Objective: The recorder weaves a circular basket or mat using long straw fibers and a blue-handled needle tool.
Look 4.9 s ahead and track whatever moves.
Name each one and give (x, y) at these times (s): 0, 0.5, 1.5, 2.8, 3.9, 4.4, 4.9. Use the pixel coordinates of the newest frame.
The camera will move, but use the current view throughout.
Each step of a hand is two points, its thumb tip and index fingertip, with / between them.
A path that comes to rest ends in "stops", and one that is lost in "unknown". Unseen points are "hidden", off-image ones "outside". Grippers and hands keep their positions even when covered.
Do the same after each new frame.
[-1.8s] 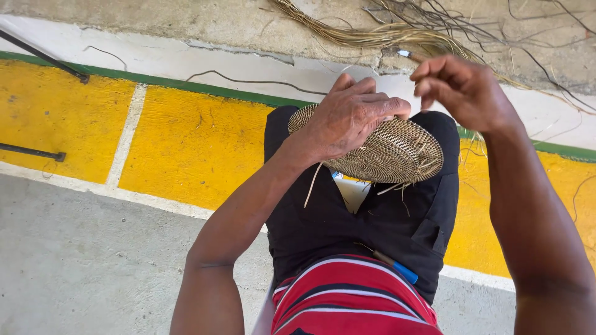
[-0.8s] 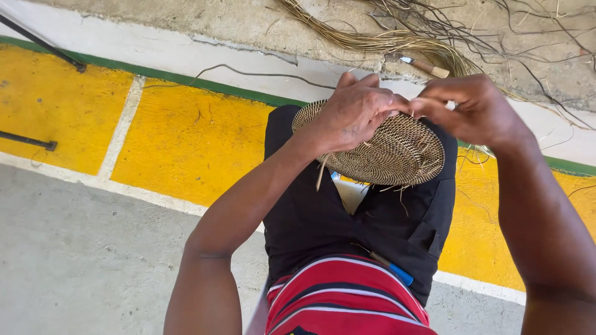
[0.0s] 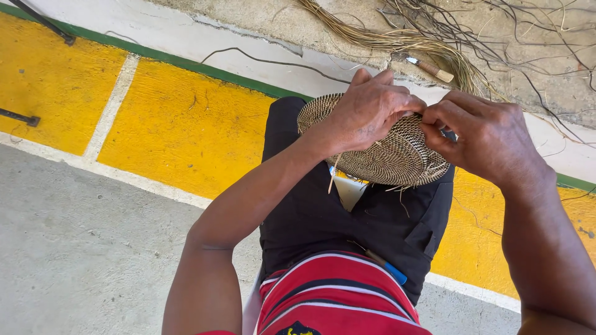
round woven straw mat: (374, 142) (374, 142) (383, 145) (376, 146) (378, 145) (381, 149) (371, 170)
left hand: (404, 116)/(421, 114) (406, 118)/(423, 114) (401, 129)/(424, 124) (384, 120)/(408, 107) (390, 127)/(397, 115) (394, 135)/(396, 101) (355, 201)/(355, 186)
right hand: (425, 127)/(434, 120) (414, 121)/(434, 114) (421, 106)/(420, 107) (405, 131)/(407, 115) (404, 133)/(403, 123) (406, 136)/(410, 122) (399, 207)/(397, 193)

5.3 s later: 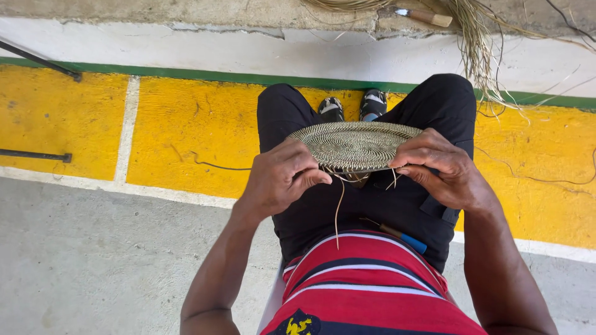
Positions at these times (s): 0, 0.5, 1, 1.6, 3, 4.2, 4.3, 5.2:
round woven straw mat: (358, 145) (351, 143) (361, 127) (364, 120) (368, 113) (371, 112) (372, 112) (360, 117)
blue-handled needle tool: (401, 236) (401, 236) (401, 236) (401, 236) (414, 131) (416, 141) (416, 139) (391, 117)
left hand: (329, 181)/(313, 173) (331, 165)/(316, 158) (368, 126)/(358, 105) (386, 100)/(384, 95) (374, 91)/(379, 84) (378, 96)/(383, 87) (377, 98)/(386, 87) (351, 79)/(355, 71)
right hand: (400, 175)/(395, 164) (399, 171)/(386, 158) (401, 127)/(390, 107) (390, 104)/(400, 91) (408, 137)/(403, 108) (409, 136)/(400, 110) (409, 134)/(400, 109) (477, 110)/(463, 111)

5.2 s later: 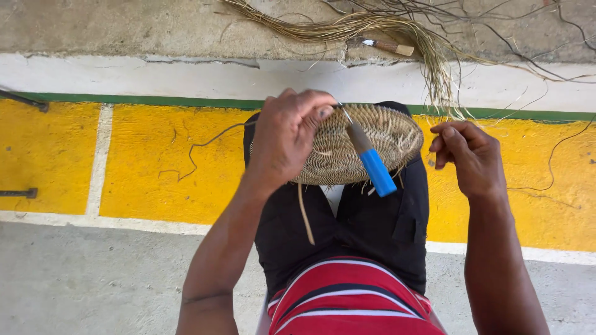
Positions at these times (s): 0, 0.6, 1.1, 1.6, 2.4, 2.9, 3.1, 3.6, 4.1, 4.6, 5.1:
round woven straw mat: (340, 145) (331, 135) (330, 129) (324, 139) (318, 138) (326, 140) (327, 142) (331, 139) (328, 134) (335, 133) (337, 120)
blue-handled needle tool: (368, 154) (365, 146) (357, 141) (370, 153) (355, 154) (367, 155) (371, 153) (376, 146) (376, 142) (380, 165) (376, 227)
long straw strand: hidden hidden hidden hidden (343, 100) (465, 96) (466, 104) (499, 177) (542, 126) (500, 119) (369, 234)
left hand: (329, 109)/(333, 102) (337, 132)/(350, 115) (338, 128)/(348, 112) (349, 118)/(355, 108) (345, 103)/(335, 98) (345, 101)/(340, 101) (346, 97)/(343, 96) (352, 104)/(350, 103) (354, 101)/(348, 98) (353, 98)/(350, 93) (356, 95)/(357, 82)
right hand: (448, 129)/(436, 130) (424, 10)/(415, 8) outside/(518, 3) unknown

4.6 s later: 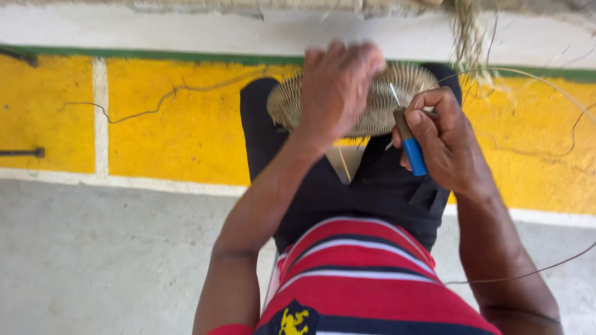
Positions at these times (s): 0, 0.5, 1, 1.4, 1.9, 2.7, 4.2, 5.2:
round woven straw mat: (354, 100) (358, 86) (336, 102) stops
blue-handled needle tool: (409, 139) (392, 199) (382, 205) stops
small wooden-handled knife: outside outside outside outside outside (405, 23) hidden (388, 21)
long straw strand: (554, 86) (383, 205) (387, 135) (393, 28) outside (366, 48) (387, 36) (355, 34)
left hand: (379, 59)/(375, 53) (385, 57)/(387, 41) (389, 58)/(407, 14) (374, 44)/(372, 32) (353, 35)/(354, 28) (348, 25)/(361, 34) (331, 23)/(346, 32) (338, 38)/(351, 53)
right hand: (415, 111)/(415, 111) (401, 214)/(394, 202) (448, 47)/(439, 49) outside (404, 16)/(406, 0) (404, 22)/(390, 13) unknown

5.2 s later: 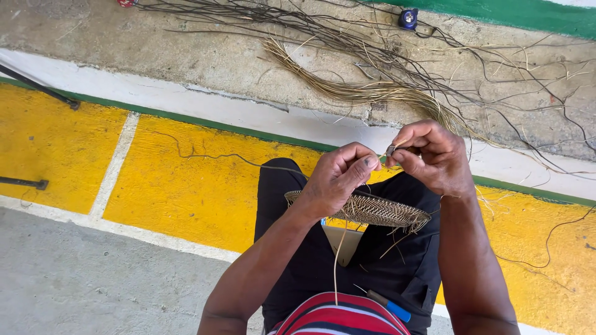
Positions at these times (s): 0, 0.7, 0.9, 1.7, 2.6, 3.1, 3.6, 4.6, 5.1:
small wooden-handled knife: (407, 148) (407, 146) (408, 144) (416, 144) (411, 145) (430, 137) (409, 145) (402, 147) (463, 124)
long straw strand: (383, 155) (386, 145) (388, 140) (391, 142) (386, 145) (388, 140) (384, 145) (377, 150) (382, 156)
left hand: (372, 160)/(378, 168) (379, 155)/(376, 146) (380, 157)/(378, 146) (378, 159)/(377, 146) (378, 159)/(377, 144) (374, 158)/(374, 144) (375, 160)/(375, 145) (380, 154)/(379, 149) (376, 151)/(377, 155)
right hand: (398, 154)/(402, 140) (393, 150)/(395, 134) (395, 150)/(395, 137) (403, 146)/(402, 135) (398, 149)/(396, 138) (417, 140)/(415, 131) (393, 150)/(392, 142) (390, 157)/(387, 146) (449, 123)/(454, 118)

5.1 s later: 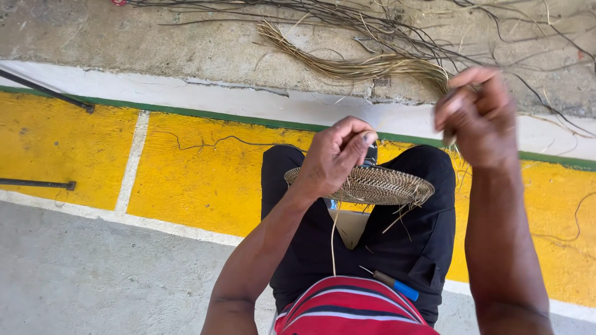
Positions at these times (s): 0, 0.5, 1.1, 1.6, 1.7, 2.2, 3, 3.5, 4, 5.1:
round woven straw mat: (359, 185) (359, 185) (359, 185) (359, 185) (359, 185) (362, 174) (360, 165) (361, 166) (358, 177) (356, 195)
small wooden-handled knife: (461, 100) (404, 132) (435, 91) (392, 82) (395, 81) (415, 77) (415, 77) (415, 77) (415, 77) hidden
long straw strand: (378, 141) (378, 138) (369, 136) (372, 126) (372, 125) (393, 145) (442, 207) (430, 192) (440, 205) (470, 244)
left hand: (371, 137)/(374, 141) (367, 140)/(372, 149) (370, 141)/(372, 143) (360, 133)/(361, 131) (367, 131)/(368, 126) (387, 147)/(391, 136) (380, 141)/(379, 139) (383, 144)/(381, 141) (378, 163)/(377, 154) (345, 206)/(338, 200)
right hand: (448, 101)/(453, 95) (393, 140)/(394, 125) (428, 90)/(424, 90) (392, 80)/(389, 76) (402, 76)/(397, 77) (403, 145)/(397, 153) (399, 156)/(407, 156) (395, 153)/(403, 152) (391, 169)/(401, 161) (403, 223)/(392, 210)

